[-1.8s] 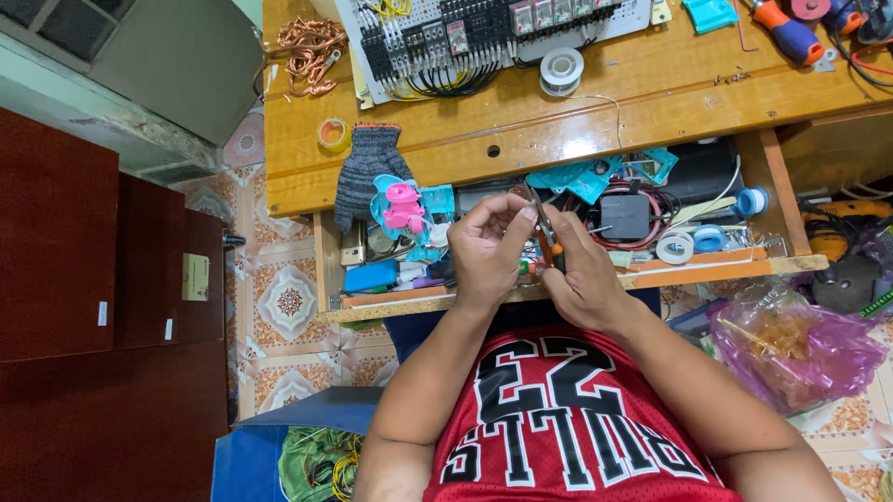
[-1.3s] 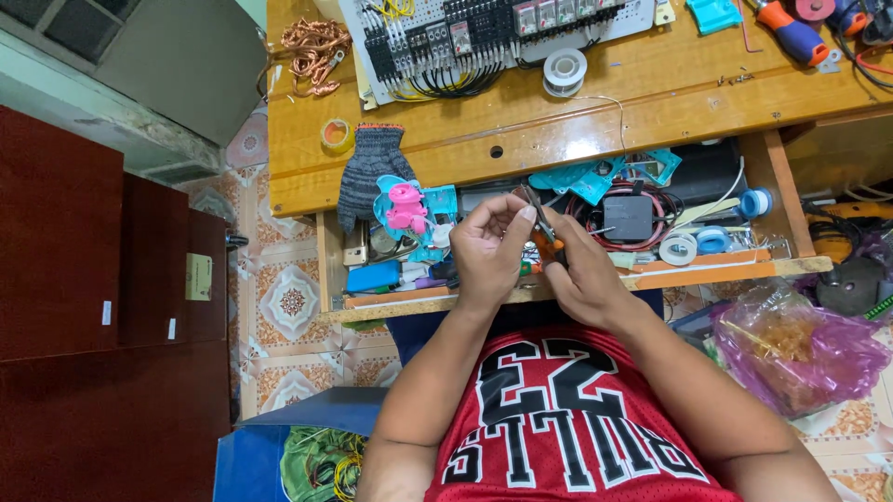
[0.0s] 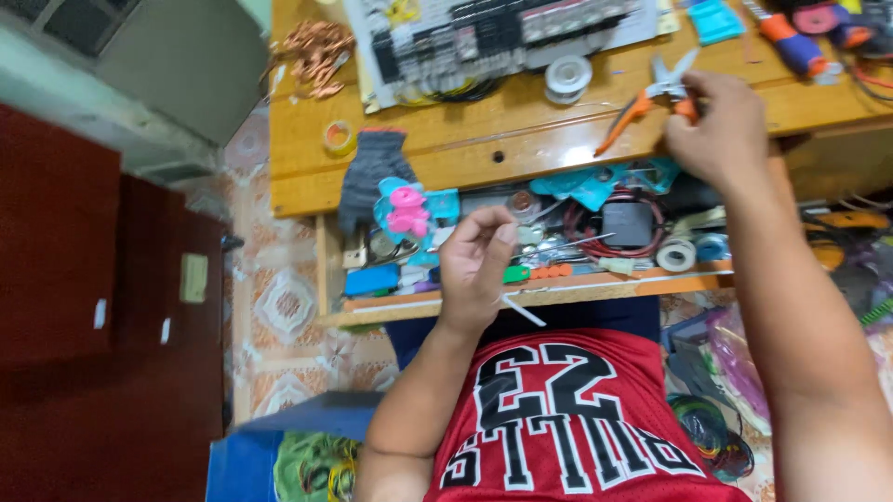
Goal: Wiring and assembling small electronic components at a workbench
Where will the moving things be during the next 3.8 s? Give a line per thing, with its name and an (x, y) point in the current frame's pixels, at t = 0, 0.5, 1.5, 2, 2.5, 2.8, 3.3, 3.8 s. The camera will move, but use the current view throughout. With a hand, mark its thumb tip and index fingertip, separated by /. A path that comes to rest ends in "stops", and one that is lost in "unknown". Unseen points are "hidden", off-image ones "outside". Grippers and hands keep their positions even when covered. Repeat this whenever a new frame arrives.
silver utility knife: hidden hidden hidden outside (765, 60) (667, 146) (566, 213) (567, 213)
short white cable: (513, 303) (552, 223) (538, 258) (526, 259) stops
left hand: (509, 230)/(512, 222) (541, 225)/(544, 220) (540, 201)/(546, 190) (544, 189)/(546, 180) (546, 185)/(545, 178) (546, 186)/(546, 177) (541, 195)/(540, 184) (540, 191)/(541, 179)
right hand: (680, 118)/(680, 80) (815, 11)/outside outside outside unknown

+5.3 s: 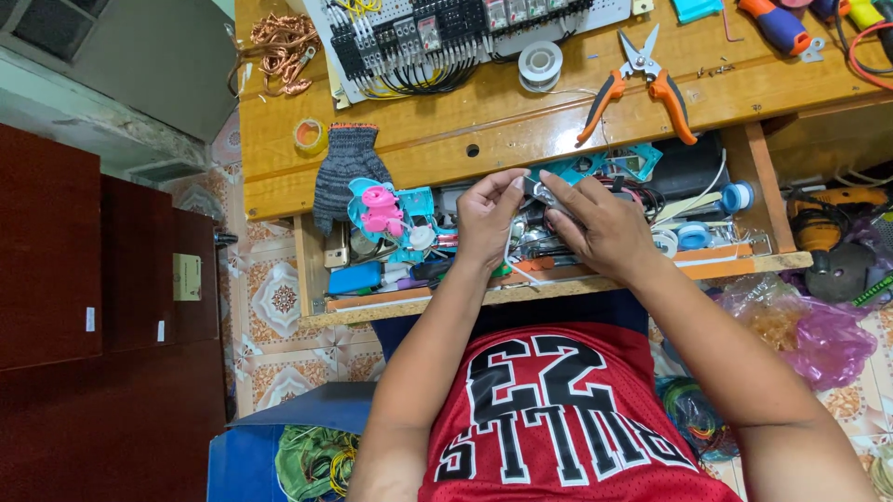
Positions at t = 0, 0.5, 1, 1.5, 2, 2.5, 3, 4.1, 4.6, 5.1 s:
right hand: (555, 215)/(543, 178) (555, 216)/(544, 178) (553, 215)/(544, 174) (554, 216)/(544, 175) (554, 215)/(544, 175) (555, 215)/(545, 176) (557, 216)/(547, 176) (554, 219)/(542, 180) (555, 216)/(545, 179) (563, 203)/(555, 164)

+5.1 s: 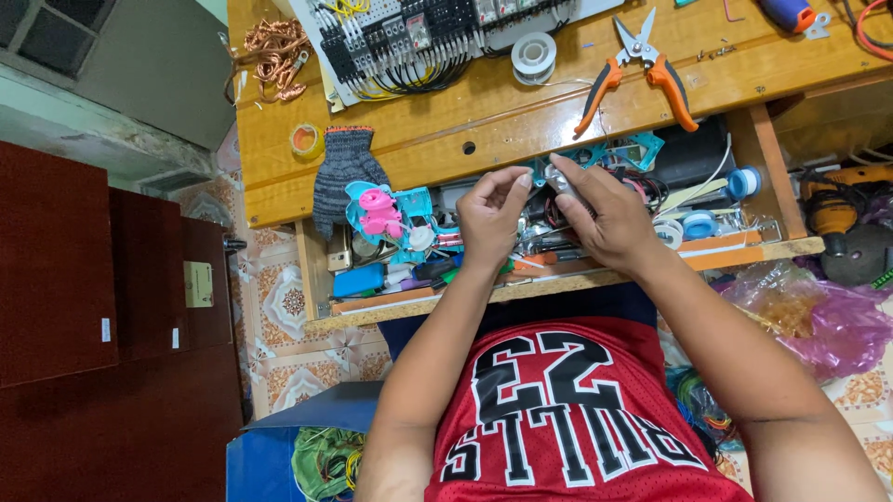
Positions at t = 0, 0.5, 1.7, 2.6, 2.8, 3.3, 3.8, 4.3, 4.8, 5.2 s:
silver utility knife: (562, 185) (571, 187) (552, 180) (546, 175) (541, 169) (536, 168) (536, 173) (533, 169) (709, 74) (707, 56)
short white cable: (512, 252) (517, 244) (519, 243) (522, 242) (522, 239) (523, 240) (523, 243) (523, 243) (479, 263) (517, 253)
left hand: (531, 177)/(528, 167) (517, 156)/(513, 148) (516, 168)/(517, 153) (519, 165)/(519, 150) (517, 164)/(518, 150) (517, 164)/(520, 154) (518, 165)/(521, 156) (514, 169)/(512, 156) (471, 198)/(482, 189) (472, 215)/(473, 209)
right hand: (562, 196)/(551, 157) (563, 200)/(563, 155) (549, 195)/(540, 147) (548, 193)/(542, 153) (549, 191)/(542, 156) (547, 195)/(537, 156) (549, 203)/(540, 159) (548, 201)/(540, 156) (687, 97)/(705, 44) (697, 81)/(714, 46)

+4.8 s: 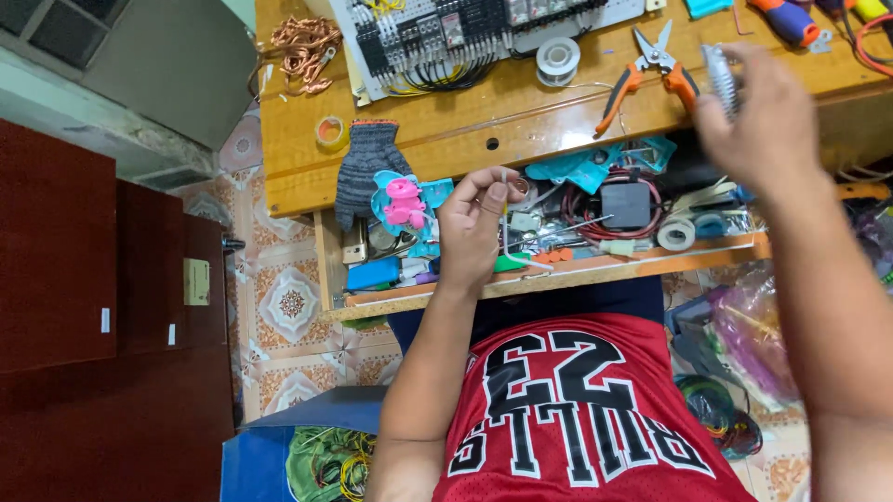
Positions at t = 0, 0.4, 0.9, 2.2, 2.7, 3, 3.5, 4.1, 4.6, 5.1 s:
short white cable: (507, 247) (547, 235) (487, 238) (451, 254) (445, 228) (445, 229) (441, 231) (431, 227) (445, 221) (451, 223)
left hand: (502, 183)/(511, 176) (505, 197)/(505, 193) (485, 228)/(482, 219) (423, 221)/(416, 207) (435, 222)/(424, 205) (437, 225)/(427, 206) (429, 227)/(431, 207) (429, 219)/(433, 213) (427, 218)/(432, 218) (420, 220)/(421, 219)
right hand: (702, 99)/(720, 51) (709, 88)/(724, 57) (488, 232)/(480, 224) (445, 223)/(446, 219) (444, 214)/(442, 208) (443, 216)/(443, 210) (443, 216)/(443, 212) (443, 217)/(436, 210) (440, 229)/(422, 201) (434, 224)/(428, 198)

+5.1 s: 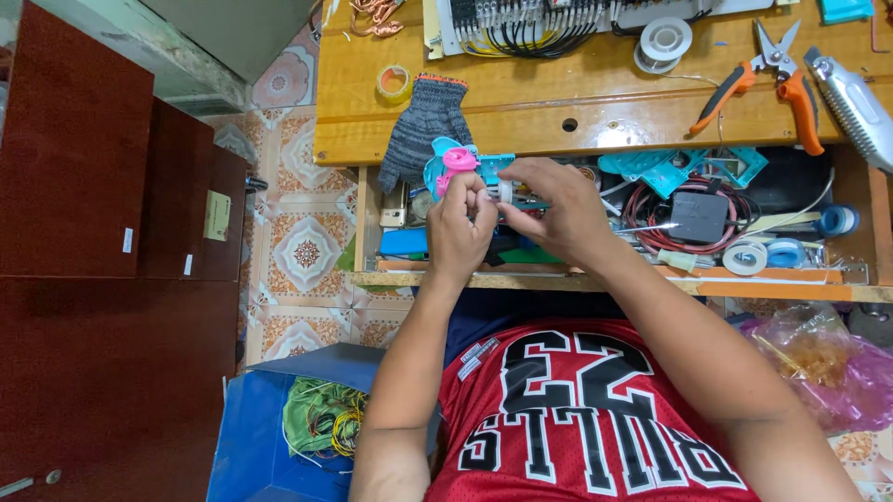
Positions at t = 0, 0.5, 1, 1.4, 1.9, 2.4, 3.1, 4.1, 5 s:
orange-handled snips: (772, 68) (772, 68) (772, 68) (772, 68) (772, 68) (762, 71) (811, 85) (530, 205) (519, 213)
short white cable: (516, 204) (517, 199) (528, 211) (520, 232) (510, 256) (504, 267) (498, 285) (489, 292) (502, 284)
small round white plastic component: (504, 191) (505, 191) (501, 196) (485, 207) (485, 215) (480, 214) (479, 215) (472, 214) (478, 216)
left hand: (483, 194)/(484, 193) (473, 193)/(477, 189) (480, 208)/(482, 188) (487, 208)/(489, 189) (494, 217)/(484, 192) (495, 208)/(490, 195) stops
right hand: (498, 202)/(498, 173) (502, 202)/(500, 173) (492, 211)/(505, 180) (490, 214)/(499, 196) (711, 109)/(792, 68) (696, 114)/(789, 55) (822, 120)/(812, 87) (556, 235)/(538, 189) (547, 245)/(532, 196)

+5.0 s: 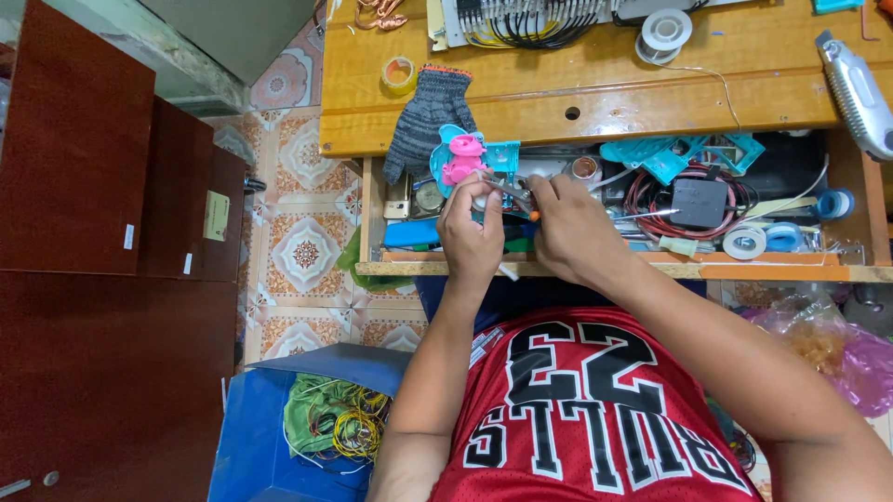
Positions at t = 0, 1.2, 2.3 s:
orange-handled snips: (520, 199) (533, 199) (669, 158)
left hand: (494, 192)/(493, 189) (504, 189)/(501, 186) (504, 189)/(494, 169)
right hand: (548, 231)/(533, 183) (554, 227)/(558, 210) (664, 183)/(659, 190)

